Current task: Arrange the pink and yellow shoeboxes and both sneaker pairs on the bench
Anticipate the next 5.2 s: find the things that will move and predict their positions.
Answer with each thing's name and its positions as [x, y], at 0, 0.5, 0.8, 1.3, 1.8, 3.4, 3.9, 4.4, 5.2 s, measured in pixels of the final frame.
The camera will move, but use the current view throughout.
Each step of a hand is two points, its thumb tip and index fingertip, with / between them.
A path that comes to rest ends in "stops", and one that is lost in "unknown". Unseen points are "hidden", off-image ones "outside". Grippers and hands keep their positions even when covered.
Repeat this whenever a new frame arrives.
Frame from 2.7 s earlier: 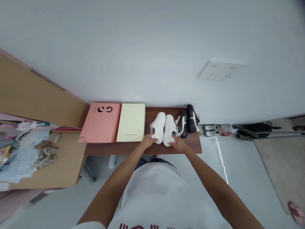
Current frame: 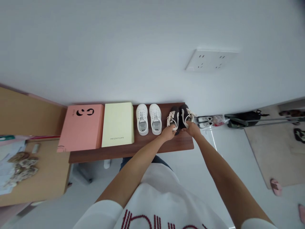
pink shoebox: [81, 127] [81, 127] [81, 127] [81, 127] [81, 127] [45, 160] [80, 129] [85, 126] [83, 127]
pale yellow shoebox: [118, 124] [118, 124] [118, 124] [118, 124] [118, 124] [118, 124] [118, 124] [118, 124] [103, 142]
dark sneaker with cream laces: [186, 117] [185, 114] [184, 115] [184, 115] [183, 114] [180, 119] stops
left hand: [176, 133]/[175, 129] [176, 128]/[177, 126] [175, 127]/[177, 125] [176, 127]/[177, 126] [173, 125]/[175, 124] [3, 148]/[13, 148] [46, 135]/[63, 133] [66, 136]/[64, 134] [86, 138]/[87, 126]
right hand: [183, 130]/[185, 125] [185, 130]/[185, 127] [184, 130]/[184, 127] [184, 130]/[184, 127] [179, 125]/[178, 124] [43, 175]/[72, 147] unknown

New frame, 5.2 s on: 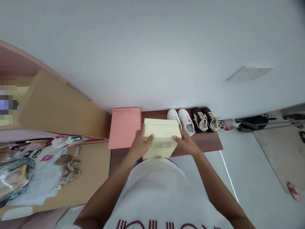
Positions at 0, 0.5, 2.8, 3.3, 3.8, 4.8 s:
pale yellow shoebox: [161, 138] [156, 133] [158, 123] stops
white sneaker: [186, 122] [186, 122] [191, 124] [191, 126] stops
dark sneaker with cream laces: [200, 120] [200, 120] [200, 120] [205, 119] [209, 126] [201, 128]
dark sneaker with cream laces: [211, 120] [211, 120] [217, 114] [221, 114] [216, 115] [206, 118]
left hand: [149, 135]/[143, 126] [143, 146]/[139, 138] [198, 130]/[195, 124] [206, 125]/[207, 127] [202, 138]/[201, 136] [117, 143]/[112, 138]

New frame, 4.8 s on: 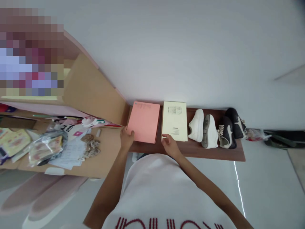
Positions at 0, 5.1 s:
right hand: [162, 140]/[161, 135] [148, 132]/[152, 124]

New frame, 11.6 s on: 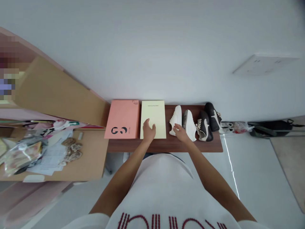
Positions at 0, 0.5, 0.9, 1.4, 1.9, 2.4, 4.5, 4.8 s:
white sneaker: [190, 125] [189, 126] [190, 126] [191, 126] [188, 117] stops
right hand: [173, 128]/[174, 125] [193, 139]/[194, 135] unknown

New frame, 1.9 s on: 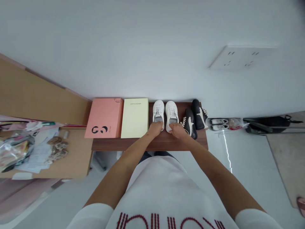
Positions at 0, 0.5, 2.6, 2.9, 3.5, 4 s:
dark sneaker with cream laces: [189, 123] [189, 123] [189, 123] [188, 119] [187, 113] [188, 113]
left hand: [161, 129]/[161, 126] [160, 129]/[160, 127] [192, 139]/[189, 137] [194, 134]/[193, 131] [190, 125]/[190, 124] [192, 126]/[191, 125]
right hand: [170, 131]/[170, 129] [170, 131]/[169, 129] [200, 128]/[201, 123] [201, 127]/[201, 124] [199, 128]/[199, 125] [199, 128]/[199, 126]

